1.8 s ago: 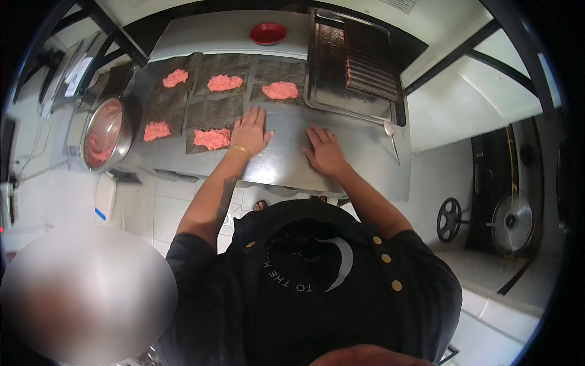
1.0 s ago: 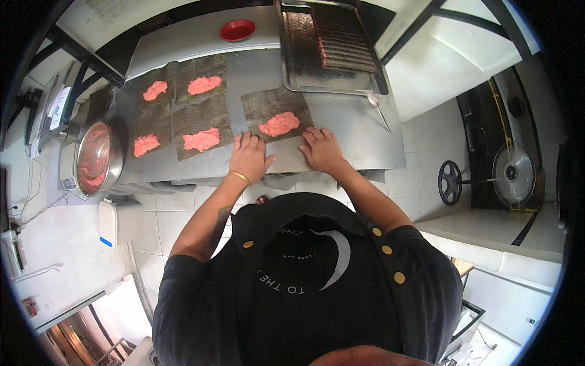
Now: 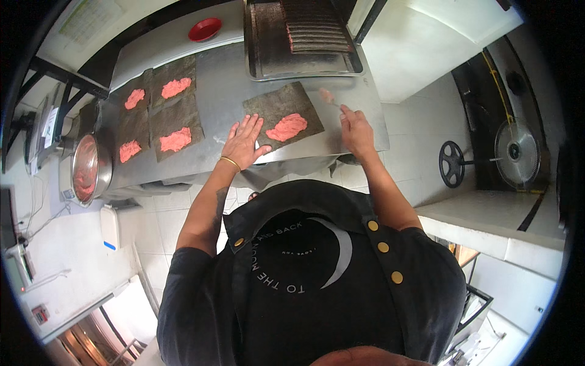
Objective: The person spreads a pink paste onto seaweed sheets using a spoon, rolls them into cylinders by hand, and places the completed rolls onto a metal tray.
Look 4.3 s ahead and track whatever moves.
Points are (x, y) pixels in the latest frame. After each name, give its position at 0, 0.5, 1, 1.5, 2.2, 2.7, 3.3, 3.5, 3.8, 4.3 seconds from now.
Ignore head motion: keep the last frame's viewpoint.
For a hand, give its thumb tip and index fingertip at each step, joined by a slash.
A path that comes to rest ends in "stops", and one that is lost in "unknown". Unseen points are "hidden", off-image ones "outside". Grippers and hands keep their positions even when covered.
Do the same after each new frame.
metal spoon: (336, 103) (294, 127) (312, 120) (323, 109) stops
left hand: (269, 148)/(260, 119) (274, 147)/(265, 118) (271, 146)/(261, 118) (262, 152)/(255, 123) (263, 154)/(254, 124) (267, 152)/(257, 124) (267, 157)/(255, 130) (266, 161)/(254, 134) (264, 164)/(254, 135) (264, 170)/(257, 136)
right hand: (344, 118)/(342, 108) (313, 138)/(306, 127) (325, 125)/(322, 119) (330, 117)/(331, 113) (326, 113)/(329, 111) (315, 45)/(321, 25) (315, 23)/(314, 20) (316, 23)/(314, 20) (318, 23)/(313, 13) (317, 25)/(305, 9)

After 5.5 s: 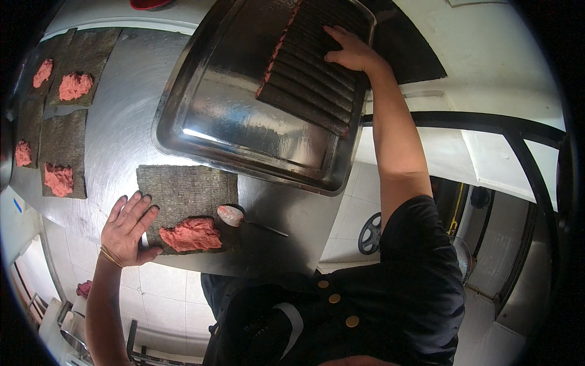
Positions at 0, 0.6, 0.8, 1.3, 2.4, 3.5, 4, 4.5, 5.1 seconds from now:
metal spoon: (249, 221) (249, 221) (249, 221) (249, 221) (249, 221) (249, 221) (249, 221) (249, 219) (210, 194)
left hand: (157, 248)/(153, 209) (159, 248)/(153, 209) (158, 248)/(153, 209) (159, 250)/(153, 211) (159, 245)/(153, 204) (159, 231)/(155, 192) (158, 229)/(155, 190) (164, 225)/(163, 187) (159, 220)/(171, 172)

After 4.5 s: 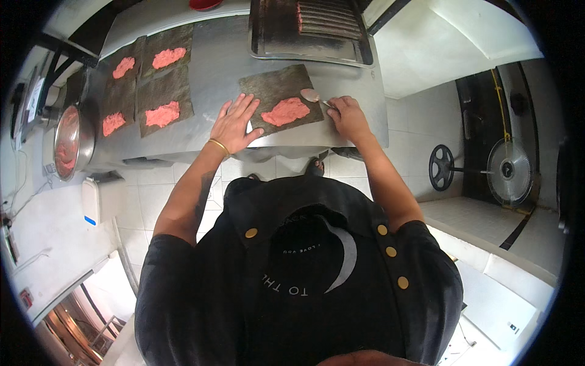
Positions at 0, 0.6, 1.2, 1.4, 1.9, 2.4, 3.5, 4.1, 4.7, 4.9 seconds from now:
seaweed sheet with pink paste: (280, 99) (280, 99) (280, 99) (280, 99) (280, 99) (280, 99) (279, 102) (254, 112) stops
metal spoon: (324, 102) (293, 83) (315, 91) (301, 94) (318, 98) (311, 109) (319, 95) (300, 116) (286, 126) (285, 106)
left hand: (260, 131)/(256, 100) (255, 132)/(259, 92) (254, 133)/(259, 93) (256, 132)/(261, 92) (257, 132)/(261, 93) (256, 133)/(261, 93) (262, 140)/(256, 103) (264, 144)/(247, 105) (249, 128)/(243, 100) (248, 124)/(243, 97)
right hand: (336, 109)/(336, 108) (303, 77)/(297, 77) (328, 78)/(318, 83) (321, 87)/(310, 91) (334, 93)/(321, 94) (328, 113)/(316, 111) (336, 101)/(325, 96) (315, 122)/(306, 118) (298, 120)/(293, 120) (296, 108)/(291, 108)

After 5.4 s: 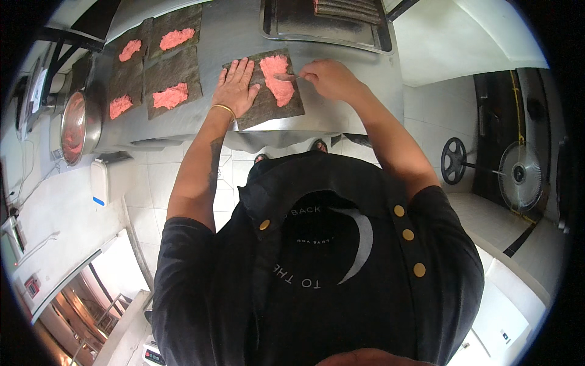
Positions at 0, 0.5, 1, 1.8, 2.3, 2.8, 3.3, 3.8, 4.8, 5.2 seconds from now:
seaweed sheet with pink paste: (263, 88) (264, 89) (262, 89) (251, 89) (251, 88) (251, 87) (253, 85) (286, 82) (283, 83) (292, 86)
metal spoon: (297, 77) (302, 98) (306, 101) (303, 82) (299, 58) (298, 66) (301, 59) (341, 97) (307, 77) (308, 76)
left hand: (257, 87)/(251, 63) (259, 108)/(252, 73) (268, 106)/(248, 72) (281, 147)/(277, 124) (281, 148)/(276, 123) (280, 146)/(271, 119) (278, 145)/(271, 119) (271, 135)/(263, 107) (281, 123)/(266, 108) (261, 89)/(263, 80)
right hand: (309, 82)/(304, 81) (313, 96)/(309, 95) (319, 97)/(312, 96) (318, 81)/(308, 80) (322, 59)/(310, 56) (319, 66)/(306, 62) (300, 76)/(305, 59) (346, 114)/(343, 97) (323, 76)/(314, 76) (322, 79)/(310, 76)

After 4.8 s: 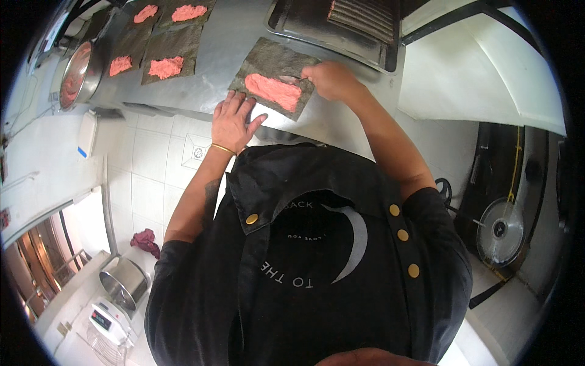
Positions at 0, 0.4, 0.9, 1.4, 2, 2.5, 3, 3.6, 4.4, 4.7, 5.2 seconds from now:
seaweed sheet with pink paste: (274, 79) (285, 83) stops
metal spoon: (301, 79) (301, 78) (291, 90) (308, 111) (307, 92) (314, 108) (307, 83) (319, 93) (282, 84) (292, 97) (305, 103)
left hand: (263, 117)/(252, 99) (252, 80)/(257, 72) (259, 63)/(274, 59) (259, 62)/(275, 58) (259, 65)/(274, 59) (261, 68)/(275, 61) (260, 68)/(276, 60) (263, 67)/(277, 60) (266, 67)/(274, 63) (266, 66)/(275, 61) (259, 69)/(276, 61)
right hand: (317, 81)/(309, 79) (314, 84)/(303, 78) (309, 96)/(298, 90) (330, 117)/(319, 111) (322, 98)/(308, 96) (324, 109)/(313, 107) (322, 86)/(312, 84) (332, 90)/(321, 87) (285, 81)/(281, 81) (300, 93)/(297, 93) (323, 103)/(311, 100)

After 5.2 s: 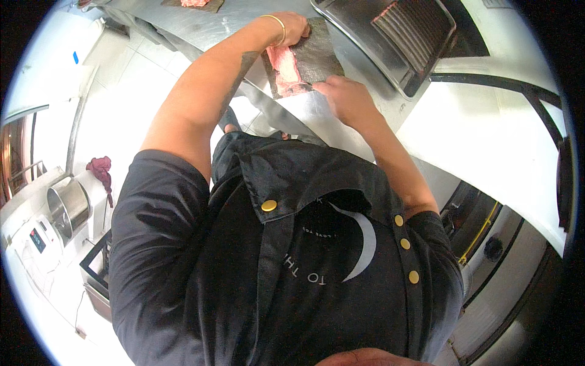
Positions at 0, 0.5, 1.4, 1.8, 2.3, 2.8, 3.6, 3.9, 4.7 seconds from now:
seaweed sheet with pink paste: (303, 58) (303, 58) (303, 58) (303, 58) (303, 58) (303, 64) (291, 55) stops
metal spoon: (312, 86) (321, 86) (302, 64) (300, 57) (318, 69) (322, 100) (307, 93) (300, 81) (320, 99)
left hand: (283, 35)/(302, 36) (276, 44)/(284, 36) (270, 111)/(280, 96) (270, 111)/(280, 95) (260, 86)/(277, 72) (315, 68)/(324, 78) (304, 47)/(317, 61) (304, 47)/(317, 62) (237, 58)/(250, 50)
right hand: (330, 93)/(319, 86) (333, 94)/(328, 91) (316, 67)/(306, 63) (317, 59)/(305, 56) (336, 81)/(327, 69) (329, 120)/(329, 107) (305, 104)/(305, 90) (297, 96)/(297, 84) (318, 116)/(325, 106)

